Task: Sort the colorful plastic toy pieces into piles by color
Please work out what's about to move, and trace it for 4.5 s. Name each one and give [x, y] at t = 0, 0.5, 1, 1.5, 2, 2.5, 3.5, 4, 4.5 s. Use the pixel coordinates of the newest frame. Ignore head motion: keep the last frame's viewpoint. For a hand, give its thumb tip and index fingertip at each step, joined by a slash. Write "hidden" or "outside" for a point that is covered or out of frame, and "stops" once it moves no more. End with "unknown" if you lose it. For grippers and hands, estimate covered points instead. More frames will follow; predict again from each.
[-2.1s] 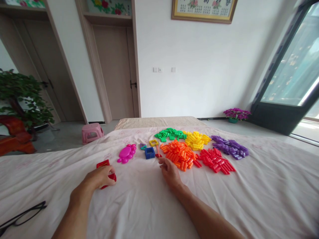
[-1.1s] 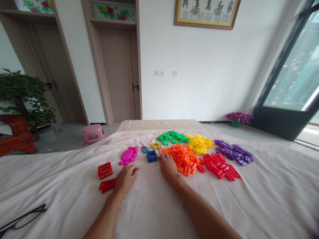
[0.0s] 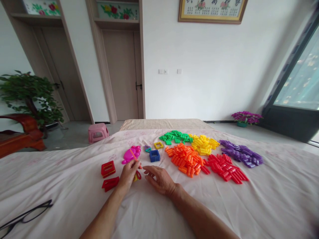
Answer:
blue square tile stack: [155, 155] [153, 156] [141, 170] [106, 167] [103, 170] stops
yellow square tile: [159, 145] [159, 145] [159, 145] [159, 145] [159, 145] [150, 151] [144, 156] [137, 170] [135, 172]
teal and purple triangle tiles: [148, 149] [148, 149] [148, 149] [148, 149] [148, 149] [140, 159] [113, 193] stops
yellow semicircle tile: [136, 177] [112, 183] [104, 182] stops
thin orange stick: [135, 158] [118, 163] [118, 167] hidden hidden hidden hidden hidden hidden
left hand: [140, 161]/[140, 168] [118, 169]/[116, 171] [144, 175]/[144, 160] [122, 166]/[126, 163] [134, 166]/[133, 157] [128, 162]/[125, 153] [126, 157]/[126, 157] [129, 158]/[127, 157] unknown
right hand: [148, 177]/[142, 170] [157, 164]/[155, 153] [152, 172]/[144, 163] [156, 169]/[148, 164] [150, 162]/[148, 151] [144, 163]/[140, 159] [148, 165]/[146, 153] [143, 171]/[139, 167] [142, 175]/[139, 170]

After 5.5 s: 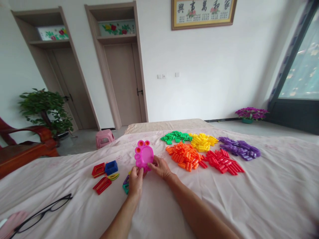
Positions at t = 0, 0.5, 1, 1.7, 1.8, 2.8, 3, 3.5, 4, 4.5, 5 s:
pink crab-shaped plate: [144, 156] [146, 161] [154, 169] [228, 154] [221, 154] [188, 137] [187, 141] [200, 133] [212, 136] [201, 143] [261, 146]
pile of orange tube blocks: [185, 155] [185, 155] [185, 155] [185, 155] [185, 155] [155, 165] stops
pile of red tube blocks: [223, 161] [223, 161] [223, 161] [219, 161] [215, 162] [176, 190] stops
pile of yellow tube blocks: [203, 141] [203, 141] [203, 141] [203, 141] [203, 141] [203, 139] [202, 139] [197, 142] [202, 142] [195, 152] [193, 158]
right hand: [148, 163]/[150, 162] [154, 158]/[157, 152] [163, 173]/[161, 171] [235, 159]/[234, 156] [225, 157]/[224, 155] [192, 144]/[190, 142] [192, 143]/[191, 142] [204, 137]/[203, 136] [217, 139]/[215, 137] [207, 146]/[204, 143] [269, 148]/[266, 146]

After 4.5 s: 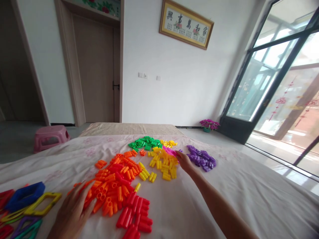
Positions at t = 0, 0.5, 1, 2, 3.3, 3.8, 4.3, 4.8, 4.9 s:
pink crab-shaped plate: [170, 152] [216, 156] [196, 155] [182, 149] [119, 158] [150, 150] [204, 175] [139, 173] [146, 168]
pile of orange tube blocks: [112, 184] [112, 184] [112, 184] [112, 184] [95, 181] [85, 184] [88, 193] [81, 191] [78, 190]
pile of red tube blocks: [134, 215] [134, 215] [134, 215] [134, 215] [134, 215] [134, 215] [138, 229] [123, 214] [118, 209]
pile of yellow tube blocks: [163, 163] [160, 170] [160, 170] [160, 170] [129, 203] [138, 215] [138, 215] [124, 219] hidden
pile of purple tube blocks: [202, 158] [202, 158] [195, 162] [183, 172] [121, 181] [121, 187] [121, 187] [129, 183] [127, 183]
left hand: [92, 199]/[94, 183] [90, 199]/[94, 182] [91, 200]/[92, 185] [92, 200]/[94, 184] [100, 199]/[94, 180] [86, 210]/[93, 186] outside/[145, 227] [123, 221]/[125, 201] [112, 210]/[118, 195]
right hand: [176, 155]/[173, 152] [222, 158]/[220, 156] [204, 158]/[201, 155] [187, 151]/[185, 149] [124, 166]/[122, 170] [156, 152]/[155, 152] [209, 176]/[206, 173] [149, 179]/[147, 174] unknown

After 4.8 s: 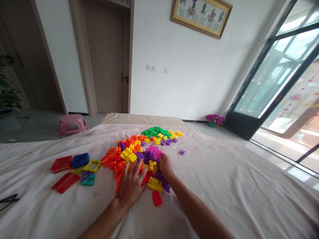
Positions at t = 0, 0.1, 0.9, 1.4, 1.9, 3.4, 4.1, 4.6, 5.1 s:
pink crab-shaped plate: [154, 153] [159, 150] [191, 133] [176, 130] [162, 137] [156, 126] [137, 134] [154, 133] [153, 139]
pile of orange tube blocks: [119, 159] [117, 158] [123, 152] [123, 152] [123, 152] hidden hidden hidden hidden
pile of red tube blocks: [145, 178] [142, 175] [125, 176] stops
pile of purple tube blocks: [147, 159] [146, 160] [137, 162] stops
pile of green tube blocks: [156, 133] [156, 133] [156, 133] [156, 133] [156, 133] [156, 133] [147, 143] [146, 153] [146, 153]
left hand: [147, 180]/[148, 168] [140, 173]/[143, 164] [115, 160]/[115, 154] [115, 160]/[116, 155] [116, 160]/[116, 155] [115, 159]/[117, 155] [114, 158]/[115, 152] [109, 157]/[111, 151] [119, 172]/[113, 159]

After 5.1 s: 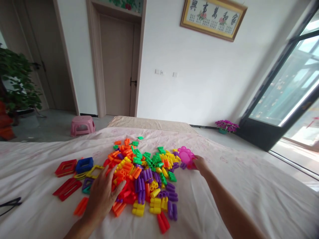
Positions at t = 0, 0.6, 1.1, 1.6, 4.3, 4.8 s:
pink crab-shaped plate: [159, 146] [157, 156] [149, 147] [182, 187] [130, 140] [157, 137]
pile of green tube blocks: [152, 161] [137, 152] [131, 149] [131, 149] hidden hidden
left hand: [122, 181]/[116, 166] [132, 173]/[126, 162] [117, 168]/[114, 156] [142, 227]/[139, 187] [103, 156]/[101, 146] [111, 164]/[109, 154]

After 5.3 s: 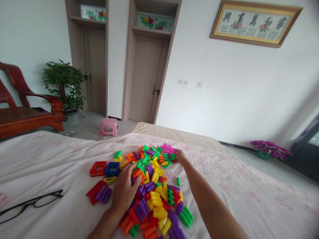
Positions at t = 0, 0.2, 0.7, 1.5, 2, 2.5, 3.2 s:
pink crab-shaped plate: [168, 150] [164, 151] [157, 153] [181, 189] [173, 202] [161, 159] [192, 220]
left hand: [138, 175]/[137, 166] [140, 176]/[137, 165] [131, 171]/[130, 166] outside/[168, 213] [158, 199]/[166, 187] [136, 172]/[141, 162] outside
right hand: [172, 154]/[171, 152] [169, 157]/[166, 152] [163, 160]/[158, 152] [193, 194]/[187, 185] [178, 199]/[172, 187] [172, 166]/[168, 155] [206, 226]/[201, 212]

